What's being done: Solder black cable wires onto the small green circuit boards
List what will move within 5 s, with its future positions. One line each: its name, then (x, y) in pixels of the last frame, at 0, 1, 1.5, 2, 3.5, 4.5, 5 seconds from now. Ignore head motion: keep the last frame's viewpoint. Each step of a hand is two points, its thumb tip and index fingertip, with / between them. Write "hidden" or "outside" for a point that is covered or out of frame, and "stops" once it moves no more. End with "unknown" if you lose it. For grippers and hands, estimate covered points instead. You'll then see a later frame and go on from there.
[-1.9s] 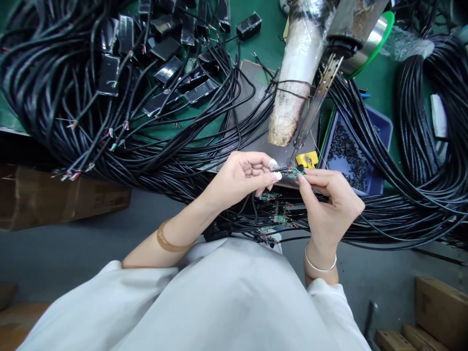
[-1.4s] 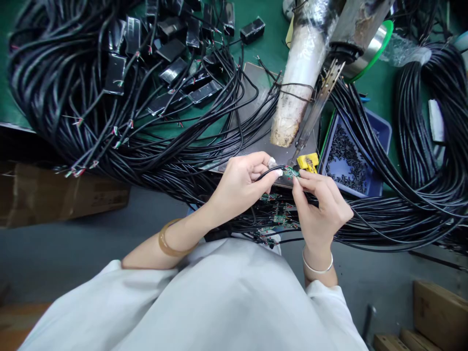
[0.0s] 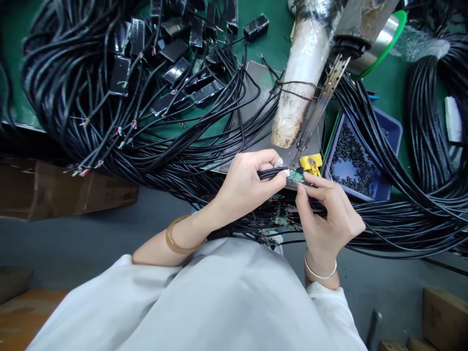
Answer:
left hand: (285, 174)/(279, 180) (286, 170)/(282, 182) (283, 174)/(281, 183) (290, 178)/(288, 184) (286, 171)/(283, 181) (287, 174)/(286, 183) (290, 183)/(290, 184)
right hand: (300, 188)/(302, 195) (298, 176)/(300, 178) (296, 186)/(300, 192) unknown

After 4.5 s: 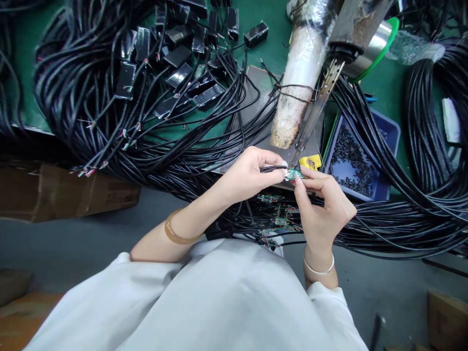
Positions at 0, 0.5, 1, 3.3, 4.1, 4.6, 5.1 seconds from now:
small green circuit board with black lead: (294, 175) (294, 182) (278, 255) hidden hidden hidden hidden
black cable with stripped wires: (271, 169) (272, 176) (258, 248) hidden hidden hidden hidden
black cable with stripped wires: hidden hidden hidden (246, 168) (271, 181) (267, 192) (267, 179)
thin silver solder wire: hidden hidden (337, 157) hidden hidden (374, 164) (316, 156)
left hand: (286, 174)/(286, 183) (289, 183)/(289, 184) (275, 269)/(275, 257) (266, 171)/(267, 176) (288, 185)/(274, 196) (289, 198)/(278, 209) (290, 183)/(280, 197)
right hand: (298, 182)/(299, 185) (299, 184)/(299, 188) (338, 200)/(338, 206) unknown

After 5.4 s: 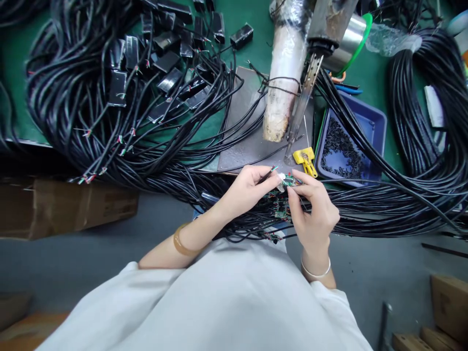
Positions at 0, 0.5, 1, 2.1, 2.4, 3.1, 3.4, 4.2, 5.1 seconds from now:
small green circuit board with black lead: (289, 181) (285, 180) (286, 178) (304, 170) (296, 169) (292, 160) (293, 157) (290, 160) (290, 159)
black cable with stripped wires: (266, 175) (262, 173) (262, 172) (264, 169) (262, 167) (261, 158) (260, 156) stops
thin silver solder wire: (307, 137) hidden hidden (405, 124) (400, 128) (399, 126) (399, 123) (391, 123) (388, 125)
left hand: (291, 178)/(274, 190) (285, 174)/(274, 190) (282, 172)/(270, 186) (284, 172)/(271, 188) (283, 172)/(280, 179) (281, 165)/(279, 170) (282, 163)/(280, 168) (278, 166)/(278, 171) (277, 167)/(277, 169)

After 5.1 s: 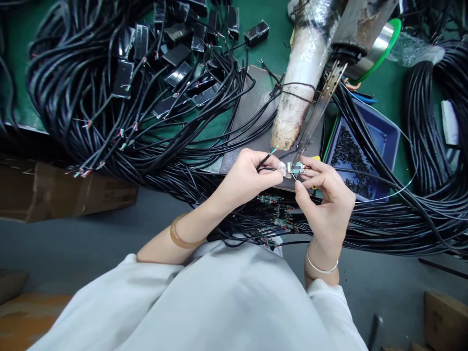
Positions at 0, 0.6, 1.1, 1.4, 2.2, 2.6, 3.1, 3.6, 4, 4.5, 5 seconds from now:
small green circuit board with black lead: (296, 169) (318, 199) (297, 189) (294, 187) (298, 171) stops
black cable with stripped wires: (263, 161) (273, 189) (265, 190) (267, 189) (269, 170) stops
thin silver solder wire: (409, 145) (422, 145) (406, 150) (400, 153) (390, 169) (392, 166) (386, 165) (391, 166) stops
left hand: (282, 175)/(282, 178) (295, 197)/(298, 192) (289, 193)/(287, 202) (284, 190)/(285, 195) (287, 171)/(287, 178) (288, 170)/(288, 174) (285, 171)/(285, 178) (288, 172)/(289, 173) (289, 171)/(288, 173) (287, 175)/(285, 178) (287, 171)/(285, 177)
right hand: (296, 184)/(300, 191) (323, 187)/(331, 196) (303, 179)/(311, 188) (300, 178)/(306, 186) (295, 184)/(297, 193) (294, 181)/(297, 189) (294, 184)/(295, 192) (295, 181)/(298, 189) (295, 181)/(297, 189) (293, 182)/(296, 190) (294, 179)/(297, 186)

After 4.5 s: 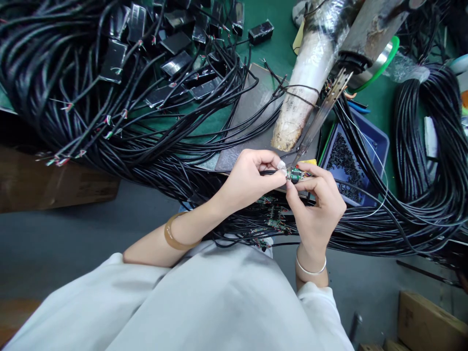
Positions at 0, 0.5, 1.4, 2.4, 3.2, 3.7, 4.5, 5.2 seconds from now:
small green circuit board with black lead: (295, 175) (296, 172) (297, 173) (285, 201) (264, 207) (263, 207) (288, 188) (297, 175)
black cable with stripped wires: (268, 173) (268, 171) (269, 170) (261, 195) (240, 204) (238, 205) (262, 181) (269, 169)
thin silver solder wire: (384, 174) (385, 171) (389, 168) hidden (406, 178) (410, 185) (379, 185) (390, 172)
yellow plastic wire stripper: (310, 163) (310, 163) (310, 163) (310, 163) (301, 173) (309, 172) (309, 167) (309, 167)
left hand: (285, 176)/(283, 179) (286, 173)/(284, 178) (285, 172)/(287, 175) (272, 199)/(270, 205) (253, 207)/(251, 214) (253, 210)/(248, 216) (277, 186)/(274, 191) (286, 173)/(283, 175)

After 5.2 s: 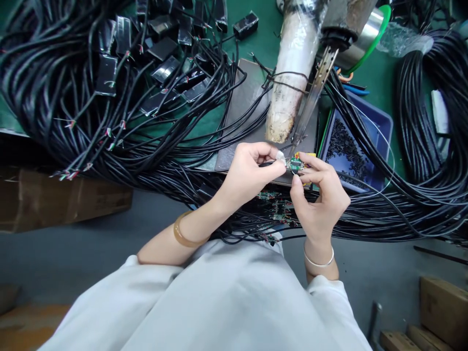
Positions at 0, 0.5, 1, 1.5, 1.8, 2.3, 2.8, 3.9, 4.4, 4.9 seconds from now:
small green circuit board with black lead: (295, 166) (296, 164) (295, 166) (296, 164) (296, 164) (293, 166) (291, 182) (292, 171) (294, 166) (293, 166)
black cable with stripped wires: (267, 163) (266, 160) (266, 164) (267, 163) (267, 162) (266, 165) (258, 183) (263, 170) (265, 164) (263, 164)
thin silver solder wire: (390, 151) (391, 148) (389, 150) (391, 146) (390, 147) (387, 149) (377, 149) (384, 153) (383, 149) (381, 150)
left hand: (284, 165)/(282, 167) (283, 162)/(283, 163) (283, 167)/(285, 172) (284, 164)/(286, 167) (285, 164)/(286, 166) (279, 167)/(282, 171) (283, 183)/(281, 186) (282, 171)/(280, 177) (284, 165)/(281, 172) (281, 165)/(280, 173)

